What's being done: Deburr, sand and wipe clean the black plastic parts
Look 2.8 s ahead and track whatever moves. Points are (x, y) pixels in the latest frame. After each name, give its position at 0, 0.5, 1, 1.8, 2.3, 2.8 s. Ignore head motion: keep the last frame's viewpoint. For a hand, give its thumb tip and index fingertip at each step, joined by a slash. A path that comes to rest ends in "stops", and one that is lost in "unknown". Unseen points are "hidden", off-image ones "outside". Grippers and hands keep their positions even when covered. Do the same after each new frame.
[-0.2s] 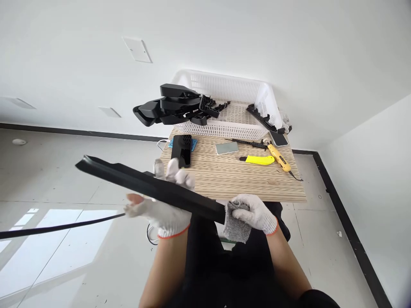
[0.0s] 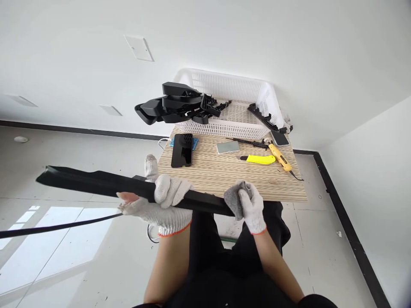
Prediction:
long black plastic trim piece: (141, 188) (123, 190) (142, 195) (153, 186) (120, 204) (133, 198)
gray wiping cloth: (235, 199) (221, 207) (219, 195) (234, 182) (221, 187) (239, 181)
left hand: (96, 200)/(142, 173) (86, 220)/(122, 171) (122, 202)/(161, 163) (139, 205)/(167, 172) (109, 243)/(142, 187) (76, 226)/(116, 178)
right hand: (240, 192)/(235, 187) (230, 199)/(229, 180) (225, 194)/(223, 176) (241, 185)/(239, 172) (232, 188)/(227, 175) (241, 174)/(236, 173)

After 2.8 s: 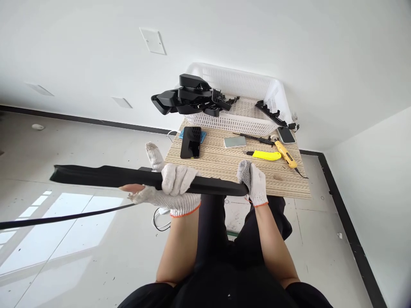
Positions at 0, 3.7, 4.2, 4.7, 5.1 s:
long black plastic trim piece: (151, 180) (189, 182) (212, 182) (227, 189) (212, 182)
gray wiping cloth: (245, 174) (214, 186) (229, 183) (232, 181) (234, 180)
left hand: (104, 200)/(138, 159) (156, 176)/(184, 157) (132, 176)/(170, 162) (151, 169)/(169, 162) (147, 168)/(154, 164)
right hand: (247, 167)/(242, 167) (222, 192)/(213, 188) (241, 189)/(233, 187) unknown

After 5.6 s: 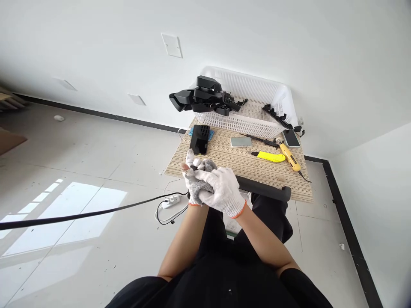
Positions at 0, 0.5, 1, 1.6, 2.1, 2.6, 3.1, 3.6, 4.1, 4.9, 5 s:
long black plastic trim piece: (243, 184) (241, 184) (240, 184) (242, 183) (243, 182) (218, 176) (248, 184) (226, 176) (248, 181) (227, 179) (226, 180)
gray wiping cloth: (202, 181) (201, 191) (195, 184) (193, 187) (207, 185) (234, 178) (219, 170) (250, 178) (214, 173) (266, 182) (269, 181)
right hand: (199, 188)/(194, 173) (195, 201)/(197, 195) (191, 184)/(190, 175) (191, 189)/(189, 181) (206, 190)/(209, 171) (238, 175)/(239, 166) (213, 187)/(218, 169) (250, 193)/(245, 182) (214, 187)/(212, 176) (270, 177)/(269, 182) (279, 172)/(274, 181)

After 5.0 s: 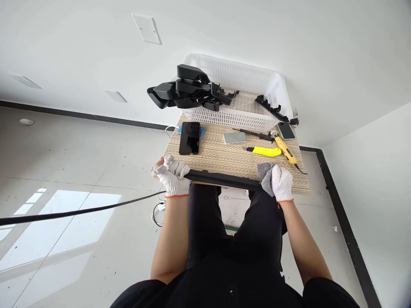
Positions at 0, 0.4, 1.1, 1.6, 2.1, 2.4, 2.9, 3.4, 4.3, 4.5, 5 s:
long black plastic trim piece: (222, 180) (222, 181) (222, 183) (222, 183) (221, 183) (222, 184) (208, 179) (213, 174) (235, 173) (207, 172) (216, 172)
gray wiping cloth: (266, 176) (264, 184) (274, 182) (269, 185) (269, 185) (267, 187) (223, 174) (235, 170) (199, 162) (215, 162) (240, 163)
right hand: (275, 166)/(271, 175) (269, 176)/(270, 187) (286, 180)/(277, 184) (274, 183)/(266, 178) (280, 181)/(270, 181) (282, 181)/(275, 189) (218, 183)/(224, 173) (227, 177)/(233, 168) (194, 171)/(201, 165) (213, 172)/(218, 164) (236, 172)/(241, 163)

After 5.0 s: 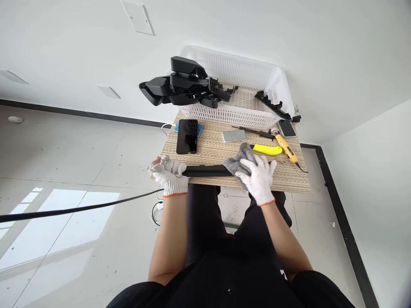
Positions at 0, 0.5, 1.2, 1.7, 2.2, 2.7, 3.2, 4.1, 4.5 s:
long black plastic trim piece: (215, 171) (206, 172) (217, 174) (218, 174) (226, 175) (224, 177) (222, 175) (229, 177) (234, 179)
gray wiping cloth: (240, 162) (212, 161) (258, 167) (257, 170) (204, 164) (203, 164) (263, 172) (189, 161) (191, 163)
left hand: (159, 156)/(164, 162) (159, 155)/(163, 162) (143, 158)/(160, 160) (150, 158)/(160, 160) (160, 155)/(165, 162) (161, 151)/(166, 162) stops
right hand: (236, 171)/(241, 162) (211, 172)/(217, 162) (256, 175)/(262, 167) (255, 177)/(262, 169) (203, 173)/(208, 166) (205, 175)/(208, 168) (268, 175)/(266, 171) (186, 171)/(192, 168) (194, 173)/(198, 168)

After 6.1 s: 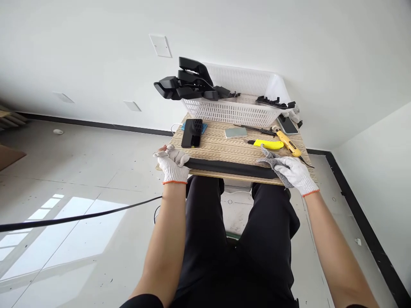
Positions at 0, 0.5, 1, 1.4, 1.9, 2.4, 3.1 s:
long black plastic trim piece: (228, 168) (223, 168) (236, 168) (219, 168) (227, 169) (234, 170) (224, 168)
gray wiping cloth: (272, 163) (262, 159) (204, 155) (211, 157) (254, 162) (189, 163) (249, 175)
right hand: (276, 166)/(272, 161) (263, 166)/(265, 162) (198, 164)/(210, 161) (209, 165)/(216, 159) (255, 172)/(258, 159) (197, 175)/(190, 164) (257, 184)/(254, 179)

